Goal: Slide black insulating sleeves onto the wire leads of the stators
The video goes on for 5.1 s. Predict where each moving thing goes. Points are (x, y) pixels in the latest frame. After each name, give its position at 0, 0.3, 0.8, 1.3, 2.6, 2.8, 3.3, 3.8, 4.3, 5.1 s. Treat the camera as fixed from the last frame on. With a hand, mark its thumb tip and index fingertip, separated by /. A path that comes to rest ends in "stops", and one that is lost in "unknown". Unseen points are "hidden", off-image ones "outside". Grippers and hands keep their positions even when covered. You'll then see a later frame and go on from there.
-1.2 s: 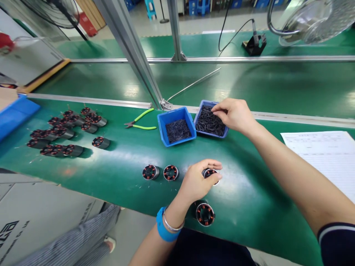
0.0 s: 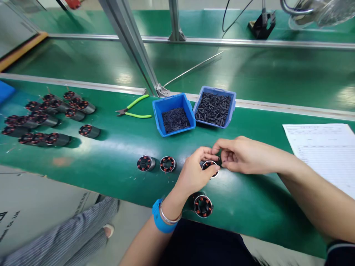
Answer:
stator with copper windings: (202, 205) (202, 205) (202, 205) (202, 205) (202, 205) (202, 205) (202, 205) (208, 199) (205, 196) (204, 190)
black insulating sleeve: (214, 154) (211, 158) (211, 157) (206, 161) (206, 161) (206, 161) (206, 161) (206, 161) (206, 161) hidden
left hand: (218, 167)/(216, 155) (214, 159)/(215, 158) (215, 159)/(214, 157) (208, 164)/(207, 159) (207, 158)/(208, 158) (208, 159)/(208, 156) (194, 198)/(191, 200) (206, 202)/(204, 182) (181, 193)/(181, 184) (207, 178)/(209, 176)
right hand: (227, 160)/(216, 157) (218, 156)/(206, 149) (216, 157)/(202, 147) (209, 114)/(206, 112) (209, 155)/(209, 159) (209, 155)/(208, 159) (217, 196)/(206, 191) (209, 205)/(209, 192) (201, 202)/(208, 191) (213, 172)/(213, 171)

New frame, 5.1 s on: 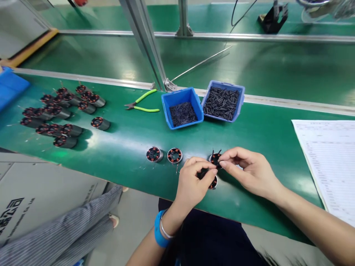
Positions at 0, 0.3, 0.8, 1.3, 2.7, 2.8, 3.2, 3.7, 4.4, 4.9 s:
left hand: (214, 169)/(216, 167) (213, 170)/(217, 167) (214, 177)/(215, 169) (207, 168)/(207, 167) (207, 171)/(210, 172) stops
right hand: (221, 162)/(221, 162) (223, 164)/(222, 162) (221, 165)/(212, 159) (213, 100)/(215, 95) (214, 163)/(202, 169) (215, 163)/(201, 168) (215, 162)/(202, 168) (214, 165)/(200, 170) (214, 164)/(202, 169) (216, 164)/(204, 168)

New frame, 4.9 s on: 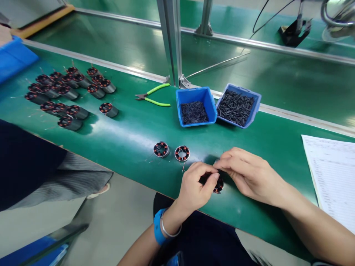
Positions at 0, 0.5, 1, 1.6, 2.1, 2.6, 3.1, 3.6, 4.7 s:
stator with copper windings: (225, 164) (225, 164) (225, 164) (225, 164) (224, 162) (265, 62) (195, 51) (235, 46) (235, 46)
stator with copper windings: (217, 185) (217, 184) (213, 185) (213, 183) (219, 179) (253, 77) (188, 54) (226, 49) (226, 49)
stator with copper windings: (182, 154) (182, 154) (182, 154) (182, 154) (182, 154) (182, 154) (182, 154) (206, 170) (206, 173)
left hand: (216, 175)/(218, 176) (217, 176)/(217, 175) (210, 176)/(212, 179) (212, 196)/(215, 171) (216, 187)/(213, 175) (162, 173)/(162, 175) (168, 163)/(167, 144) (200, 172)/(199, 152) (208, 179)/(212, 155)
right hand: (228, 168)/(216, 171) (224, 170)/(217, 170) (215, 173)/(209, 175) (234, 175)/(231, 167) (223, 172)/(223, 167) (250, 84)/(252, 87) (190, 38)/(205, 54) (212, 177)/(197, 157) (230, 116)/(230, 113)

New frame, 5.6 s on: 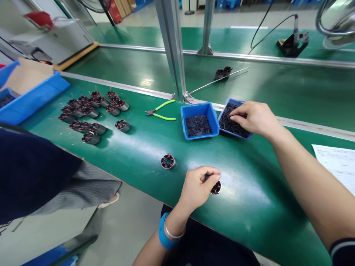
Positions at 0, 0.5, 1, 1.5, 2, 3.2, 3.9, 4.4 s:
stator with copper windings: (214, 185) (216, 186) (216, 186) (215, 185) (216, 186) (216, 185) (215, 183) (219, 160)
stator with copper windings: (168, 161) (168, 161) (168, 161) (168, 161) (168, 161) (168, 161) (168, 161) (178, 168)
black insulating sleeve: hidden (221, 166) (219, 167) (215, 168) (212, 170) hidden hidden hidden
left hand: (218, 176)/(220, 175) (218, 175)/(221, 173) (218, 175)/(220, 175) (214, 174)/(216, 174) (213, 173)/(216, 174) (208, 178)/(209, 182) (218, 191)/(211, 173) (180, 172)/(178, 159)
right hand: (232, 116)/(229, 117) (225, 167)/(224, 172) (222, 167)/(221, 171) (220, 166)/(215, 170) (218, 169)/(211, 171) (208, 170)/(205, 175) (226, 165)/(223, 163) (209, 190)/(201, 183)

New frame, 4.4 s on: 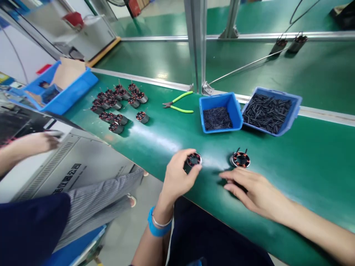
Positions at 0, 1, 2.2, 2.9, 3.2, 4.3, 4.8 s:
stator with copper windings: (194, 161) (222, 175) (227, 179) (227, 178) (224, 178) (229, 179) (229, 179)
right hand: (227, 186)/(218, 178) (221, 187)/(220, 171) (235, 164)/(231, 161) (233, 166)/(227, 162) (243, 146)/(238, 143) (232, 163)/(225, 167) (230, 166)/(225, 169)

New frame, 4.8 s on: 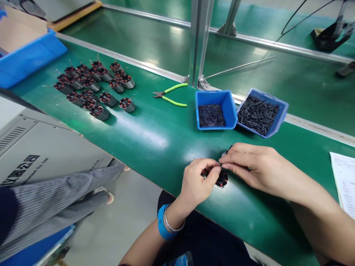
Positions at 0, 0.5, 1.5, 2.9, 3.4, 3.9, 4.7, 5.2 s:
stator with copper windings: hidden hidden hidden (245, 154) (244, 103) (243, 62) stops
stator with copper windings: (221, 178) (221, 179) (221, 177) (247, 173) (240, 113) (235, 65) stops
stator with copper windings: (127, 105) (127, 105) (127, 105) (127, 105) (127, 105) (129, 101) (192, 164) (202, 179)
stator with copper windings: (108, 100) (108, 100) (108, 100) (108, 100) (108, 106) (107, 111) (148, 151) (148, 151)
stator with copper windings: hidden hidden hidden hidden hidden (138, 95) (161, 137) (161, 137)
left hand: (217, 167)/(220, 169) (219, 169)/(219, 166) (213, 172)/(214, 171) (176, 163)/(175, 160) (131, 92)/(116, 77) (136, 106)/(136, 92) (193, 172)/(196, 161) (212, 179)/(216, 170)
right hand: (225, 165)/(219, 169) (224, 163)/(220, 167) (216, 164)/(210, 171) (262, 164)/(251, 163) unknown

